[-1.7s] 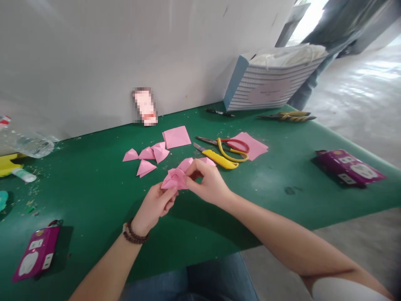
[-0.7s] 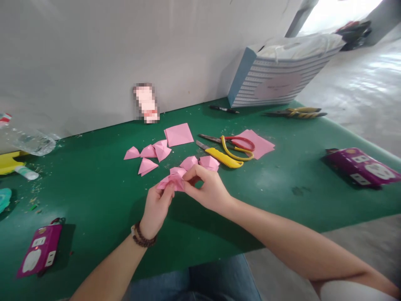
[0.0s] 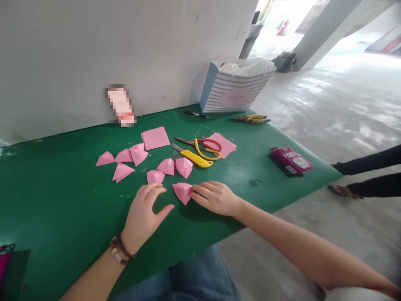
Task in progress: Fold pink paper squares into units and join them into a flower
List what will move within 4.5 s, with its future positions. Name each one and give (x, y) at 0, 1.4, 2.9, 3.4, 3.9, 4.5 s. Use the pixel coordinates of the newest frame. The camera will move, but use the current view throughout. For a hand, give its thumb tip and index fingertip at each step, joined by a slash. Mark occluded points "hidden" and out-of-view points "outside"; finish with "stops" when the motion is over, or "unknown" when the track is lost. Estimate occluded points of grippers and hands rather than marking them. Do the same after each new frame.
pink two-piece paper petal: (122, 172) (126, 176) (148, 183) (149, 187) (148, 189) (151, 191)
left hand: (169, 203)/(165, 192) (126, 177)/(125, 169) (139, 177)/(140, 174) (143, 185)/(149, 173) (151, 191)/(148, 171) (139, 195)/(149, 182)
right hand: (197, 195)/(193, 197) (154, 187)/(149, 178) (159, 173)/(151, 173) (148, 183)/(156, 177) (154, 184)/(153, 183) (158, 186)/(150, 182)

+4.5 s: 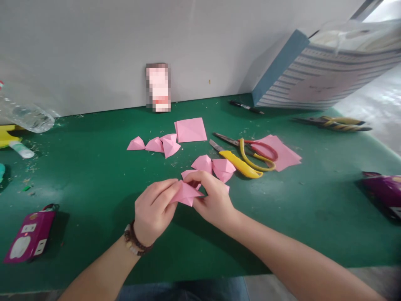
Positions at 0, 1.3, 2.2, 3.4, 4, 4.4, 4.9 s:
pink two-piece paper petal: (185, 194) (181, 192) (181, 195) (181, 192) (182, 198) (183, 201) (183, 202)
left hand: (169, 194)/(184, 184) (181, 189)/(178, 193) (178, 186)/(176, 191) (178, 186)/(178, 187) (180, 192)/(177, 195) (184, 188)/(181, 194) (182, 188)/(181, 194)
right hand: (192, 189)/(185, 183) (186, 187)/(183, 187) (186, 189)/(185, 190) (188, 191)/(181, 184) (184, 186)/(181, 183) (187, 188)/(183, 185) (189, 187)/(181, 189)

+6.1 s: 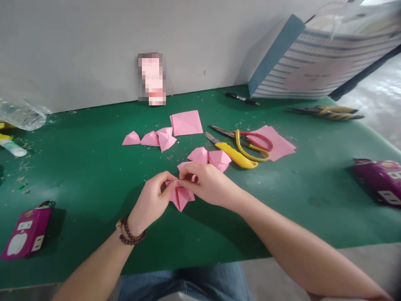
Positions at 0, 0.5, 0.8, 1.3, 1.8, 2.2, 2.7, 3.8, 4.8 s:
pink two-piece paper petal: (180, 195) (180, 195) (178, 193) (177, 191) (176, 179) (177, 183) (178, 188) (176, 186) (179, 191)
left hand: (178, 180)/(179, 187) (177, 183)/(178, 187) (173, 182)/(174, 186) (171, 181)/(171, 186) (171, 175)/(169, 179) (176, 184)/(177, 173) (177, 176)/(178, 183) (172, 174)/(177, 174) (174, 178)/(177, 183)
right hand: (183, 180)/(185, 185) (184, 178)/(183, 183) (184, 179)/(180, 182) (182, 174)/(174, 176) (183, 178)/(184, 176) (184, 179)/(180, 176) (184, 178)/(181, 173) (181, 176)/(177, 180) (184, 179)/(183, 182)

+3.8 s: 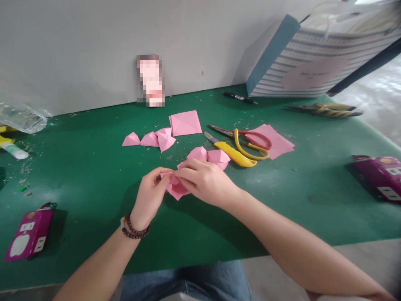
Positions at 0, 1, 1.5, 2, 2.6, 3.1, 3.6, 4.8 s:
pink two-piece paper petal: (176, 186) (179, 190) (179, 188) (175, 178) (176, 187) (175, 187) (177, 189) (179, 190)
left hand: (172, 173)/(177, 174) (173, 178)/(177, 182) (174, 176)/(176, 178) (168, 171)/(168, 171) (175, 177)/(174, 179) (172, 174)/(174, 176) (175, 176)/(176, 177) (178, 176)/(177, 178)
right hand: (180, 176)/(176, 179) (184, 179)/(183, 182) (183, 174)/(182, 180) (184, 175)/(189, 180) (186, 178)/(184, 179) (183, 176)/(178, 178) (179, 177)/(182, 179) (188, 175)/(186, 180)

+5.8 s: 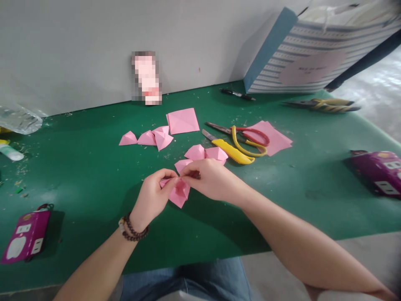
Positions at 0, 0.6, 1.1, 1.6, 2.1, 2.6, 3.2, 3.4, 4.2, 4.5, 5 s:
pink two-piece paper petal: (178, 191) (176, 189) (175, 187) (177, 189) (173, 176) (176, 176) (175, 166) (174, 167) (170, 168) (176, 164) (173, 172)
left hand: (177, 178)/(179, 180) (174, 175)/(175, 178) (175, 175)/(174, 176) (174, 176)/(176, 179) (173, 170)/(176, 164) (172, 173)/(172, 188) (179, 174)/(182, 183) (178, 173)/(181, 185) (171, 178)/(168, 194) (186, 185)/(176, 190) (165, 175)/(162, 187)
right hand: (186, 176)/(183, 185) (186, 174)/(187, 182) (184, 172)/(183, 178) (183, 176)/(183, 182) (183, 167)/(182, 171) (186, 171)/(187, 177) (186, 163)/(190, 169) (184, 166)/(188, 171) (180, 169)/(184, 173) (186, 158)/(189, 165) (187, 168)/(183, 175)

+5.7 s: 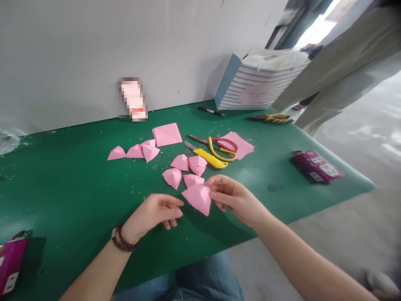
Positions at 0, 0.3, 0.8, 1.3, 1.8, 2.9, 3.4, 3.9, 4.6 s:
pink two-piece paper petal: (198, 198) (220, 188) (215, 182) (205, 181) (209, 185) (209, 185) (209, 185) (209, 185) hidden
pink triangular paper unit: (150, 152) (150, 152) (150, 152) (150, 152) (152, 150) (152, 158) (188, 157) (195, 142) (171, 174)
pink triangular paper unit: (149, 143) (149, 143) (149, 143) (149, 143) (149, 143) (149, 143) (149, 143) (150, 138) (161, 175)
left hand: (183, 209)/(181, 207) (172, 190)/(165, 178) (186, 195)/(185, 173) (189, 189)/(185, 173) (156, 152)/(142, 139) (152, 159)/(154, 154) (168, 154)/(165, 138) (149, 137)/(149, 136) (154, 162)/(174, 165)
right hand: (208, 191)/(207, 185) (231, 184)/(230, 180) (223, 186)/(221, 177) (213, 184)/(209, 175) (166, 202)/(165, 204) (186, 159)/(182, 158) (190, 153)/(192, 162) (201, 141)/(197, 149) (177, 185)/(172, 180)

